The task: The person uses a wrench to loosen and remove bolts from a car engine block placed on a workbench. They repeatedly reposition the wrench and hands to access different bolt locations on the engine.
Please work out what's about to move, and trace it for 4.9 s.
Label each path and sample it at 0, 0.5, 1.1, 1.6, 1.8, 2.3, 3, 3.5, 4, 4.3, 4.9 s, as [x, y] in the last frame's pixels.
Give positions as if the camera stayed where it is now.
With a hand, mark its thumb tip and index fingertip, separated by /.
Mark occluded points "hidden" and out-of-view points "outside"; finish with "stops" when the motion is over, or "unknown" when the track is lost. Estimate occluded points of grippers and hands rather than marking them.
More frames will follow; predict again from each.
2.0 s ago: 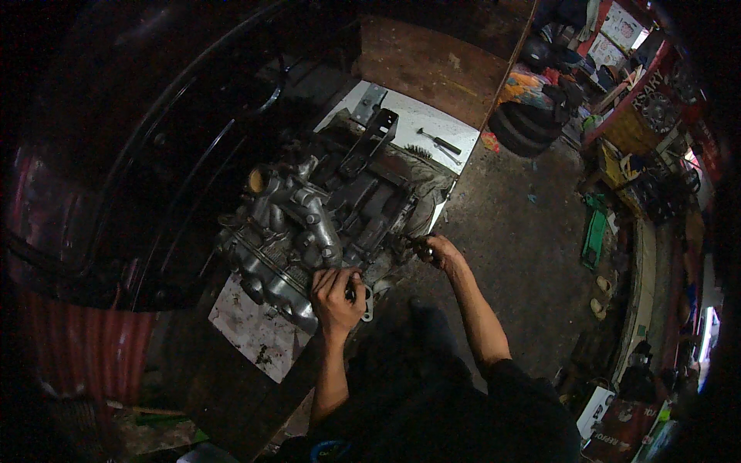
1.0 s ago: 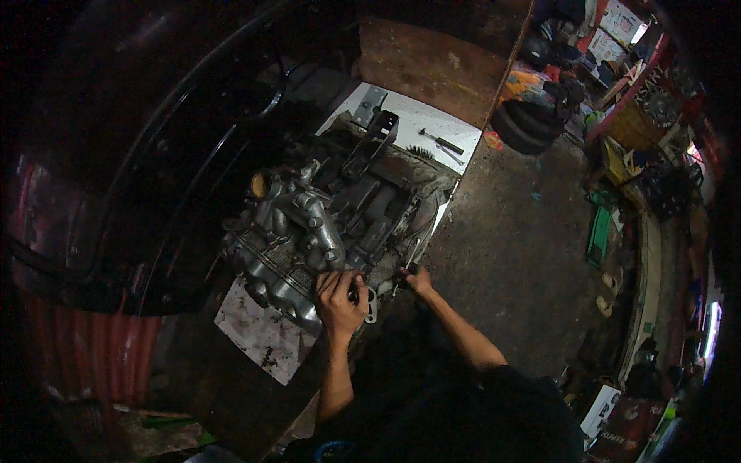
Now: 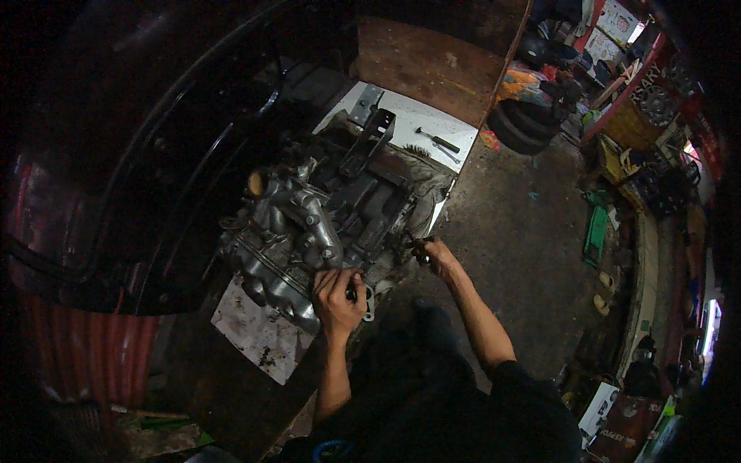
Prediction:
metal T-handle socket wrench: [421, 251] [426, 246] [396, 264] [408, 271] [406, 267] [411, 259] [425, 240] [408, 259] [401, 264] [410, 264] [413, 250]
right hand: [417, 245]/[413, 249] [423, 239]/[419, 241] [393, 276]/[396, 270] [405, 274]/[408, 271] [408, 264]/[402, 266] [413, 253]/[405, 255] [425, 234]/[416, 235] [402, 260]/[399, 251] [399, 275]/[402, 270] [409, 263]/[407, 267] [412, 244]/[411, 248]

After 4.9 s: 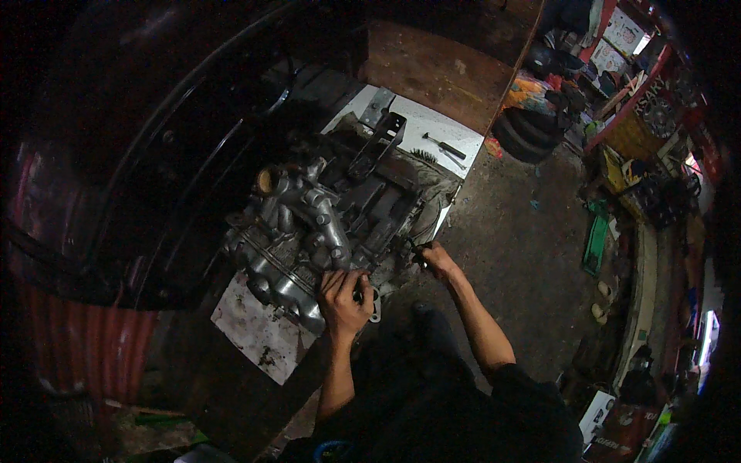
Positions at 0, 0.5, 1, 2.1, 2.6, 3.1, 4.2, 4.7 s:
metal T-handle socket wrench: [419, 253] [416, 255] [401, 271] [425, 257] [437, 242] [399, 269] [438, 271] [417, 266]
right hand: [419, 248]/[418, 251] [413, 252]/[412, 248] [399, 272]/[399, 270] [425, 252]/[420, 255] [434, 234]/[425, 236] [391, 277]/[398, 269] [432, 278]/[436, 269] [419, 266]/[415, 266]

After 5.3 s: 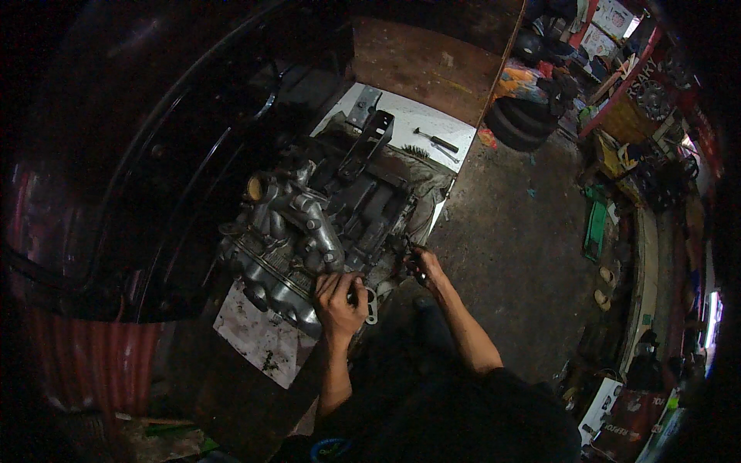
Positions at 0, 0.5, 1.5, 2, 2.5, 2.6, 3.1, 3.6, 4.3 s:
metal T-handle socket wrench: [416, 259] [430, 244] [441, 229] [440, 231] [429, 225] [427, 223] [412, 226] stops
left hand: [357, 278]/[356, 277] [358, 280]/[358, 276] [357, 279]/[357, 277] [348, 279]/[347, 276] [410, 327]/[406, 325] [423, 332]/[418, 329] [457, 331]/[452, 330] [467, 333]/[461, 332] [451, 302]/[444, 301]
right hand: [417, 249]/[407, 251] [426, 231]/[415, 236] [435, 222]/[435, 224] [432, 224]/[429, 228] [432, 225]/[414, 231] [433, 231]/[411, 231] [426, 234]/[416, 229] [424, 229]/[419, 223] [418, 230]/[415, 220]

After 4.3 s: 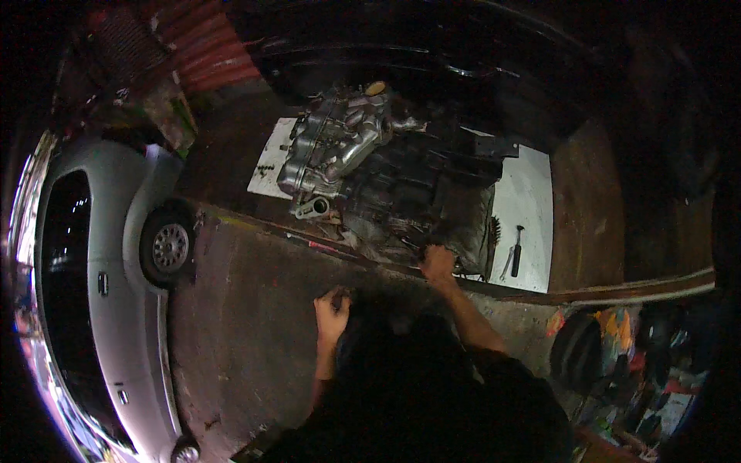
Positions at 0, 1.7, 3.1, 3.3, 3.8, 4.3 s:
metal T-handle socket wrench: [428, 253] [381, 258] [439, 279] [437, 276] [440, 267] [441, 271]
left hand: [347, 297]/[347, 290] [288, 267]/[291, 265] [325, 259]/[328, 254] [337, 254]/[340, 249] [350, 232]/[350, 228] [350, 223]/[351, 214]
right hand: [422, 260]/[431, 254] [379, 255]/[385, 252] [437, 267]/[431, 269] [436, 263]/[429, 264] stops

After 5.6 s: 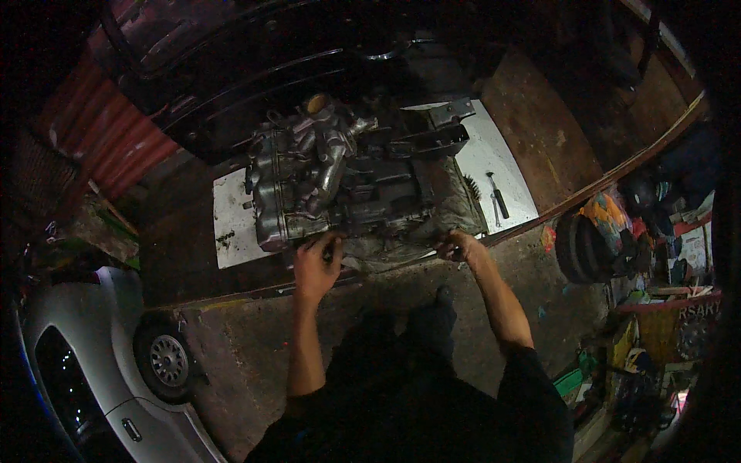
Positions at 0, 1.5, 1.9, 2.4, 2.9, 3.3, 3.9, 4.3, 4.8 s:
metal T-handle socket wrench: [449, 248] [419, 272] [431, 270] [438, 261] [442, 254] [415, 251] [385, 265] [414, 268] [432, 264]
right hand: [444, 233]/[439, 240] [418, 279]/[416, 270] [438, 255]/[428, 258] [441, 247]/[432, 249] [441, 238]/[438, 239] [414, 240]/[410, 241] [388, 259]/[382, 260] [417, 254]/[409, 254] [433, 247]/[431, 251]

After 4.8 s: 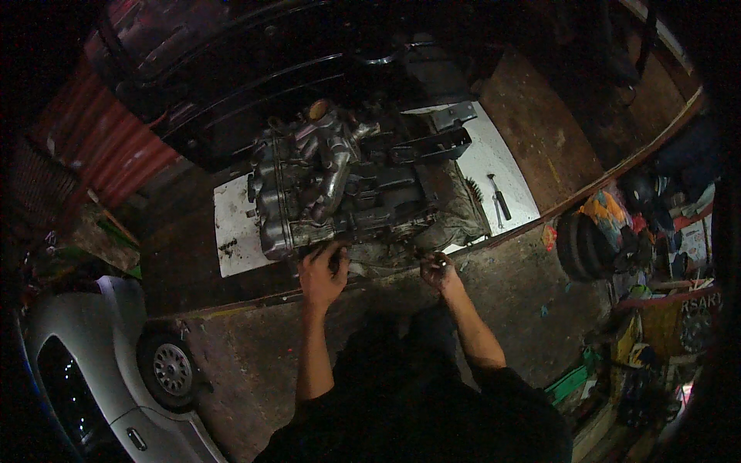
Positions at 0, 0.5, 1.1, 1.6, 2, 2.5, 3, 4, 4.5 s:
metal T-handle socket wrench: [437, 267] [439, 257] [381, 262] [402, 271] [424, 271] [437, 264] [397, 262] [417, 270] [437, 260]
right hand: [437, 251]/[435, 255] [437, 243]/[437, 244] [377, 257]/[379, 254] [404, 265]/[398, 265] [426, 259]/[412, 259] [436, 246]/[431, 249] [404, 246]/[396, 246] [417, 258]/[409, 263] [435, 245]/[428, 249]

